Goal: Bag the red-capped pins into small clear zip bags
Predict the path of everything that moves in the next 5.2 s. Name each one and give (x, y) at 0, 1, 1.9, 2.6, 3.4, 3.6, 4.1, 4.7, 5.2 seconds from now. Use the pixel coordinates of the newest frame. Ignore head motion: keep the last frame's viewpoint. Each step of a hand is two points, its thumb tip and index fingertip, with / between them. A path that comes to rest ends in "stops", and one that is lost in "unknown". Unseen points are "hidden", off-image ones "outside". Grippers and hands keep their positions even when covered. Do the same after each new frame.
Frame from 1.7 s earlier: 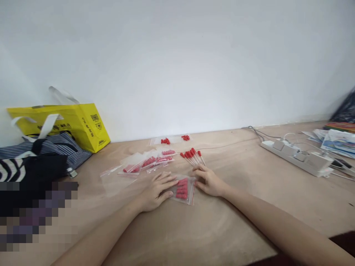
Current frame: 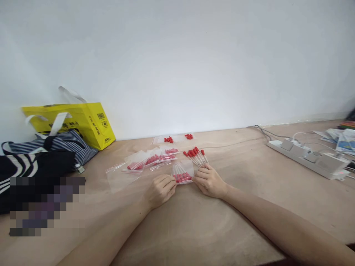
clear zip bag of red-capped pins: (182, 174) (182, 174) (182, 175) (187, 167) (179, 154) (182, 153) stops
small clear zip bag: hidden hidden hidden (117, 176) (116, 176) (116, 175) (163, 184) (169, 187) (172, 190)
left hand: (177, 184)/(180, 185) (179, 184)/(184, 185) (175, 185)/(178, 189) (144, 166)/(137, 158) (140, 166)/(141, 165) (137, 165)/(139, 168) (169, 203)/(177, 181) (183, 197)/(179, 180) (178, 162)/(181, 162)
right hand: (195, 180)/(195, 184) (191, 179)/(190, 181) (195, 176)/(197, 181) (200, 167)/(201, 170) (185, 164)/(184, 161) (193, 168)/(191, 164) (192, 163)/(195, 163) (198, 163)/(200, 165) (195, 161)/(197, 163)

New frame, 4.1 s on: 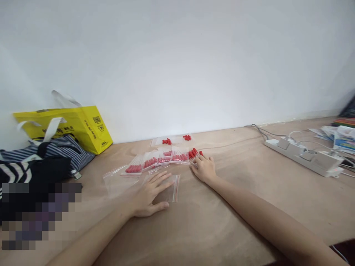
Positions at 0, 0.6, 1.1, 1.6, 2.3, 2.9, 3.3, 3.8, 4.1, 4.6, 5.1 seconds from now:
clear zip bag of red-capped pins: (180, 155) (180, 155) (183, 156) (182, 163) stops
small clear zip bag: (162, 188) (168, 190) (171, 193) (171, 193) (174, 198) (174, 198) (174, 197) (177, 200) (179, 199) (183, 195) (182, 194)
red-capped pin: hidden hidden hidden hidden (207, 172) (205, 170) (191, 184) (190, 186) (186, 193) (183, 192) (183, 192)
red-capped pin: hidden hidden hidden (198, 170) (202, 171) (197, 172) (197, 172) (197, 172) (197, 172) (198, 169) (206, 168)
left hand: (169, 206)/(177, 183) (183, 200)/(179, 182) (177, 164)/(179, 164) (176, 176)/(179, 172) (181, 206)/(183, 190) (181, 210)/(184, 188) (182, 208)/(185, 184) (174, 213)/(181, 188) (176, 212)/(186, 191) (175, 206)/(182, 191) (173, 209)/(181, 191)
right hand: (191, 165)/(194, 164) (197, 164)/(199, 166) (194, 163)/(196, 165) (202, 177)/(210, 183) (201, 170)/(202, 165) (206, 163)/(208, 161) (195, 176)/(195, 177) (194, 184)/(198, 182) (192, 193)/(191, 192) (196, 172)/(197, 169) (204, 166)/(202, 156)

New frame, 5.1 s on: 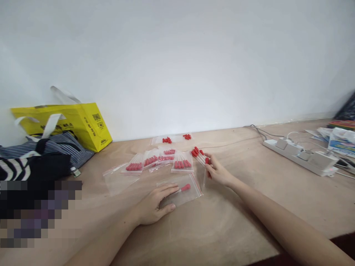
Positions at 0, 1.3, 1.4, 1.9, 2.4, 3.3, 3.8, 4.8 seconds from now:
red-capped pin: (206, 167) (209, 166) (209, 166) (209, 165) (195, 182) (182, 187) (182, 187) hidden
red-capped pin: hidden hidden hidden hidden hidden (204, 156) (202, 164) (196, 184)
right hand: (204, 165)/(202, 155) (208, 164)/(209, 158) (209, 164)/(209, 158) (208, 165)/(209, 159) (195, 187)/(198, 183) (200, 161)/(202, 164) unknown

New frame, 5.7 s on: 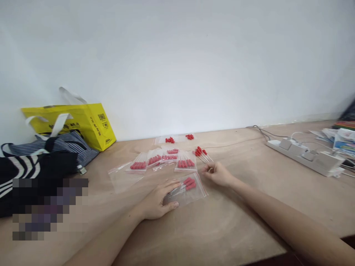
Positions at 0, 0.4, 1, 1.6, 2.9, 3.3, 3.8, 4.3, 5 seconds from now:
red-capped pin: hidden (204, 153) (210, 157) (194, 189) (189, 192) (189, 192) hidden hidden hidden
red-capped pin: hidden hidden hidden (207, 155) (210, 151) (216, 166) (203, 180) (199, 187) (190, 194)
right hand: (204, 174)/(203, 174) (200, 156)/(204, 157) (205, 159)/(209, 148) (198, 191)/(199, 184) (207, 152)/(207, 148) (214, 164)/(217, 157) (204, 181)/(204, 179) (202, 187)/(203, 185) (196, 195)/(202, 193)

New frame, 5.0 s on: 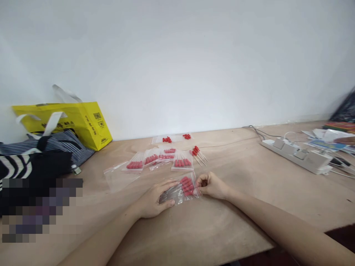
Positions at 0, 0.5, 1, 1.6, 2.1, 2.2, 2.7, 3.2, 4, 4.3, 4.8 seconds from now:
small clear zip bag: (181, 190) (180, 191) (172, 188) (169, 179) (168, 179) (168, 178) (168, 177) (168, 178) (168, 179) (171, 177) (182, 149)
small clear zip bag: (117, 177) (117, 177) (117, 177) (117, 177) (117, 177) (117, 177) (117, 177) (117, 177) (117, 177) (116, 176) (120, 193)
left hand: (173, 203)/(180, 184) (169, 203)/(179, 185) (168, 198)/(171, 184) (161, 195)/(167, 195) (160, 192)/(161, 194) (160, 191)/(162, 193) (167, 188)/(170, 189) (168, 187)/(170, 188) (161, 190)/(162, 193) (134, 173)/(128, 166) (133, 203)/(124, 192)
right hand: (193, 194)/(199, 193) (199, 180)/(198, 175) (188, 187)/(183, 186) (187, 182)/(185, 185) (184, 182)/(185, 184) (183, 182)/(184, 184) (178, 184)/(179, 186) (176, 186)/(178, 189) (177, 185)/(178, 188) (186, 172)/(186, 175) (190, 149)/(188, 149)

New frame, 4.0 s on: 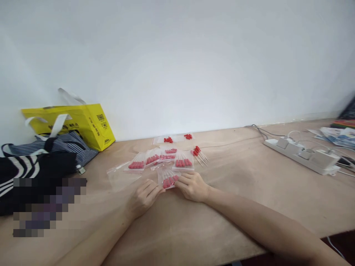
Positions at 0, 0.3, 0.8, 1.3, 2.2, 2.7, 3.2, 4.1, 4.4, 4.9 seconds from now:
small clear zip bag: (169, 179) (172, 177) (183, 149) (182, 155) stops
small clear zip bag: (120, 177) (119, 176) (123, 193) (170, 216) (182, 196) (181, 192) (183, 192) stops
red-capped pin: hidden hidden hidden hidden hidden hidden hidden (207, 169) (195, 180) (183, 188)
left hand: (162, 190)/(163, 193) (136, 173)/(131, 166) (136, 203)/(126, 192) (159, 231)/(174, 212) (183, 215)/(184, 181) (178, 205)/(181, 183) (180, 204)/(184, 187) (179, 202)/(184, 185) (178, 202)/(183, 185) (179, 200)/(184, 188)
right hand: (178, 185)/(179, 188) (187, 173)/(187, 175) (192, 149)/(190, 149) (187, 174)/(187, 174) (201, 224)/(189, 203) (201, 212)/(190, 195) unknown

